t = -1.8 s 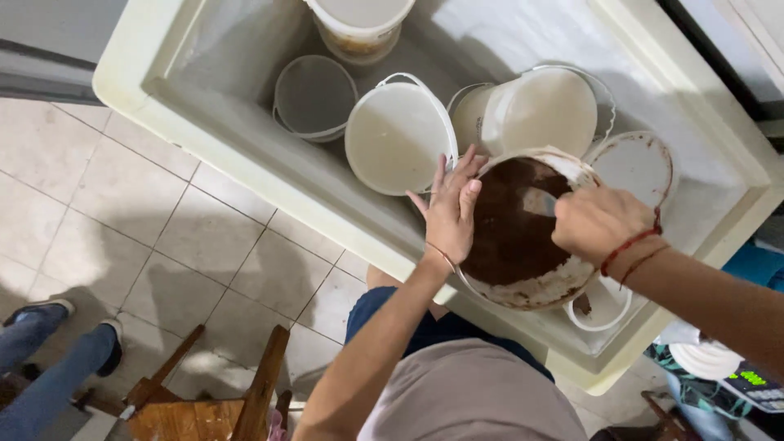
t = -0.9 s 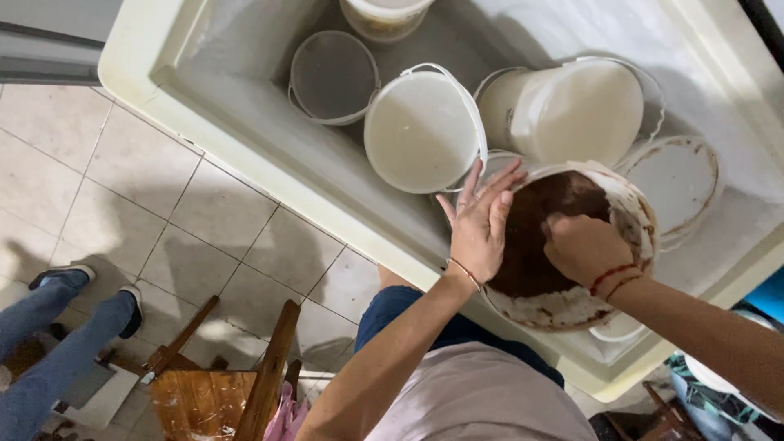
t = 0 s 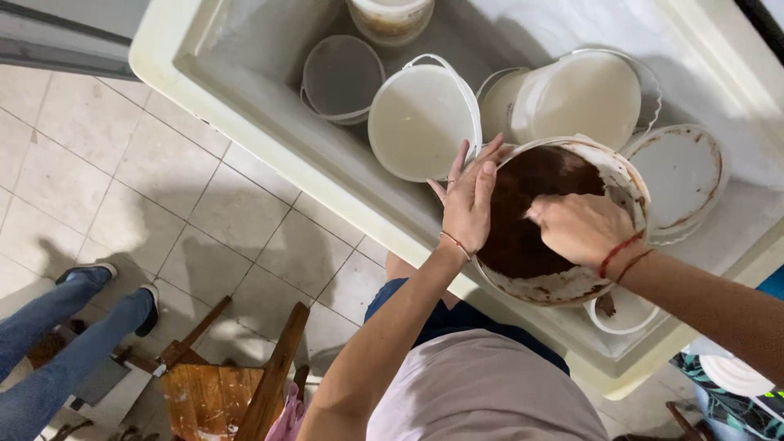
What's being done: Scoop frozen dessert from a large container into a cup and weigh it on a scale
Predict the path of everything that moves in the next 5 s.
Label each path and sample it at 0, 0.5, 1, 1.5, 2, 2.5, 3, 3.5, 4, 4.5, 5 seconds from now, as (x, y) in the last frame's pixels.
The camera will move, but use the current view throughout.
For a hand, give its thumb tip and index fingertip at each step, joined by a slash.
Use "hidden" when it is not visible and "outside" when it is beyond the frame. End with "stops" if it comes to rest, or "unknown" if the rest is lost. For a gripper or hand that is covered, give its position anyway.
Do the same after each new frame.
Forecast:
metal ice cream spade: (533, 213) (721, 288) (638, 311) (609, 300) (639, 318) (658, 313) (622, 298) (634, 318) (625, 306) (759, 357) (611, 241)
small white cup: (622, 306) (622, 306) (645, 315) (636, 301) (640, 300) (640, 302) (643, 299) (639, 304) (644, 299) (634, 305) (634, 305)
large tub of chocolate ice cream: (559, 222) (543, 218) (530, 210) (530, 210) (530, 210) (530, 210) (530, 210) (530, 210) (530, 210) (530, 210) (552, 222)
left hand: (490, 164)/(511, 147) (465, 212)/(463, 180) (600, 342)/(619, 273) (605, 320)/(619, 264) (606, 328)/(624, 263) (610, 332)/(625, 264) (611, 331)/(628, 263) (605, 330)/(628, 268) (610, 326)/(630, 263) (610, 379)/(626, 339) (493, 197)/(479, 161)
right hand: (546, 217)/(548, 225) (723, 310)/(698, 313) (643, 335)/(651, 310) (603, 327)/(614, 300) (640, 342)/(634, 321) (663, 326)/(650, 331) (620, 315)/(614, 313) (642, 336)/(633, 334) (630, 327)/(621, 314) (764, 387)/(746, 367) (619, 254)/(648, 273)

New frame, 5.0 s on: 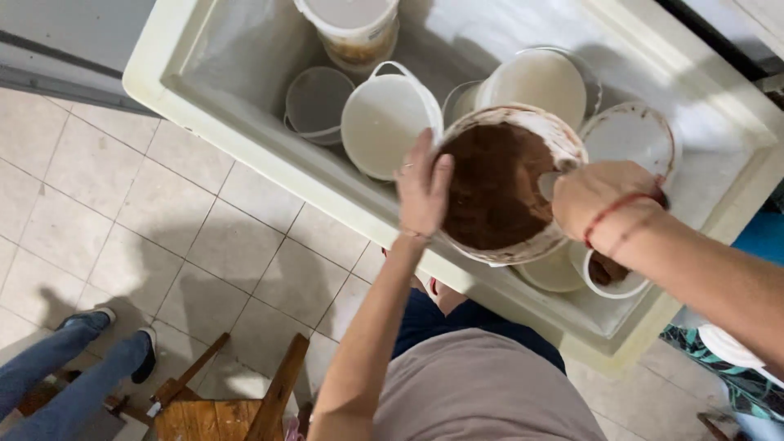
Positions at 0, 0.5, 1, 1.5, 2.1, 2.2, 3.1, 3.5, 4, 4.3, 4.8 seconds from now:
metal ice cream spade: (557, 187) (532, 182) (528, 195) (522, 194) (515, 194) (514, 194) (705, 280) (630, 270) (609, 271) (605, 269) (681, 285)
left hand: (445, 160)/(431, 133) (427, 154)/(432, 132) (420, 147)/(434, 131) (420, 147)/(432, 130) (423, 150)/(433, 133) (424, 150)/(434, 131) (458, 187)/(422, 148) (603, 309)/(597, 228) (611, 283)/(605, 229) (606, 293)/(602, 229) (597, 303)/(599, 224)
right hand: (565, 196)/(596, 213) (548, 200)/(560, 211) (544, 211)/(551, 219) (543, 210)/(546, 217) (513, 206)/(535, 214) (517, 209)/(533, 211) (706, 298)/(708, 306) (630, 298)/(638, 269) (608, 303)/(613, 271) (616, 281)/(615, 264) (688, 302)/(676, 286)

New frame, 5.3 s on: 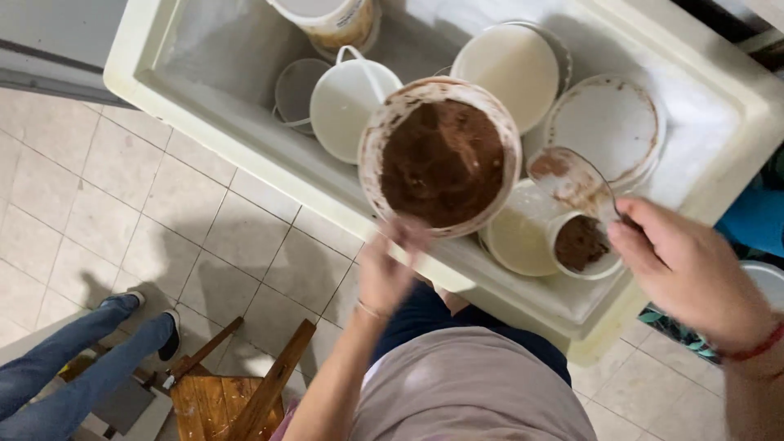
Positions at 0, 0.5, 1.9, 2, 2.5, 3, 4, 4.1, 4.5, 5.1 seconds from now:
metal ice cream spade: (600, 202) (475, 151) (487, 179) (487, 182) (482, 192) (467, 194) (596, 253) (598, 258) (572, 261) (600, 280)
large tub of chocolate ice cream: (440, 157) (442, 162) (446, 163) (451, 168) (454, 173) (446, 166) (414, 162) stops
left hand: (420, 238)/(423, 236) (379, 106)/(389, 90) (383, 107)/(388, 96) (388, 113)/(393, 101) (396, 107)/(406, 98) (384, 106)/(395, 92) (545, 267)/(550, 199) (554, 273)/(557, 197) (572, 266)/(576, 209) (557, 268)/(554, 207)
right hand: (614, 229)/(616, 211) (493, 155)/(491, 170) (490, 197)/(507, 200) (496, 200)/(512, 201) (499, 206)/(502, 208) (510, 196)/(498, 204) (584, 281)/(593, 260) (579, 290)/(601, 258) (541, 295)/(573, 265) (595, 294)/(582, 297)

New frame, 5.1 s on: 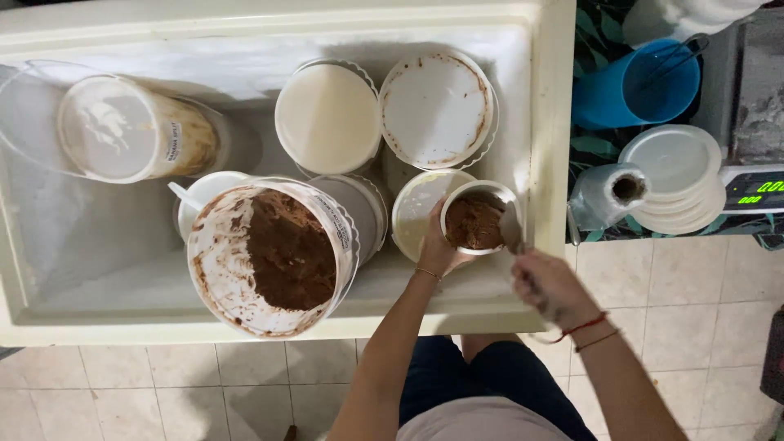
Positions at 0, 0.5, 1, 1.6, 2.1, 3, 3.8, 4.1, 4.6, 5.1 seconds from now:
metal ice cream spade: (517, 243) outside outside outside outside (271, 216) (312, 187) (330, 179) (331, 189) (351, 184)
small white cup: (480, 218) (573, 203) outside outside outside hidden hidden hidden hidden hidden
large tub of chocolate ice cream: (274, 256) (274, 256) (274, 256) (274, 256) (274, 256) (294, 239) (293, 241) (290, 242) (299, 233) (295, 231)
left hand: (481, 249)/(443, 197) (533, 194)/(543, 181) outside (732, 258)/(723, 244) (633, 300)/(638, 270) (190, 271)/(198, 241) (177, 236)/(212, 212) (177, 236)/(209, 211) (186, 228)/(213, 207) (189, 227)/(202, 209)
right hand: (520, 259)/(511, 268) outside/(749, 295) outside outside outside (296, 233)/(311, 225) (328, 199)/(344, 207) (342, 192)/(357, 193) (341, 196)/(344, 199) (343, 198)/(366, 184)

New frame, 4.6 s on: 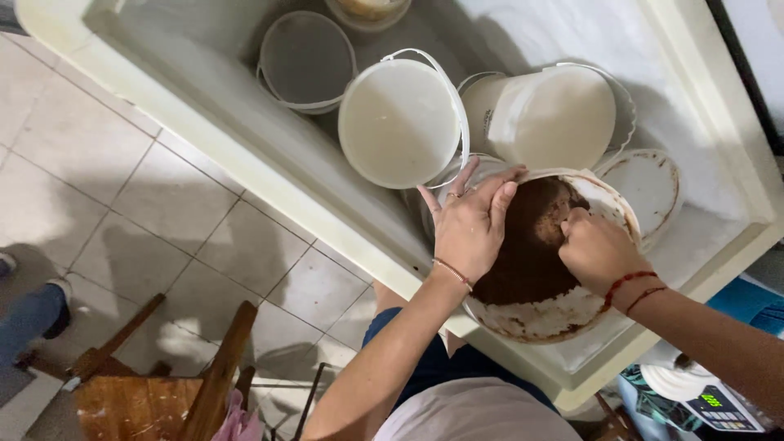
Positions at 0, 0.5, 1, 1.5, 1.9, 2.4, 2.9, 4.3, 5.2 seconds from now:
metal ice cream spade: (568, 223) (559, 219) (537, 224) (510, 268) (624, 321) (686, 374) (647, 337) (662, 339) outside
large tub of chocolate ice cream: (550, 255) (548, 251) (542, 248) (529, 241) (494, 221) (473, 207) (482, 207) (474, 205) (390, 162)
left hand: (509, 184)/(525, 175) (510, 184)/(521, 171) (506, 185)/(520, 171) (477, 190)/(506, 175) (449, 237)/(440, 193) (488, 236)/(464, 199) (450, 231)/(434, 191) (464, 256)/(444, 204) outside
right hand: (575, 238)/(579, 245) (549, 228)/(565, 228) (530, 240)/(536, 241) (516, 272)/(514, 287) (627, 326)/(619, 350) (689, 370)/(685, 415) (646, 326)/(652, 372) (661, 336)/(641, 372) outside

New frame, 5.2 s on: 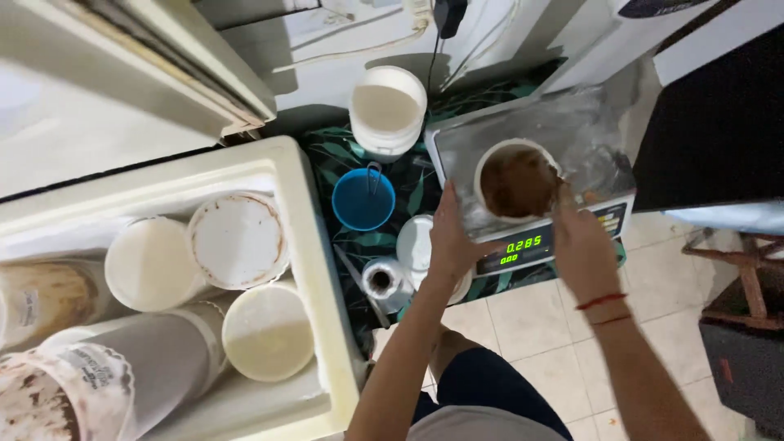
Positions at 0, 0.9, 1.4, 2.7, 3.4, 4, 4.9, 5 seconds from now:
metal ice cream spade: (554, 186) (503, 199) (511, 224) (754, 223) (708, 240) (560, 219) (548, 187) (546, 191)
left hand: (506, 245)/(445, 178) (507, 189)/(475, 159) (513, 204)/(476, 157) (461, 351)/(456, 331) (466, 347)/(458, 319) (534, 221)/(471, 159) (532, 222)/(479, 169) (532, 221)/(481, 169)
right hand: (558, 221)/(564, 184) (499, 234)/(505, 197) (515, 262)/(513, 225) (758, 237)/(736, 235) (713, 254)/(692, 260) (566, 218)/(567, 237) (576, 216)/(559, 190) (563, 214)/(559, 196)

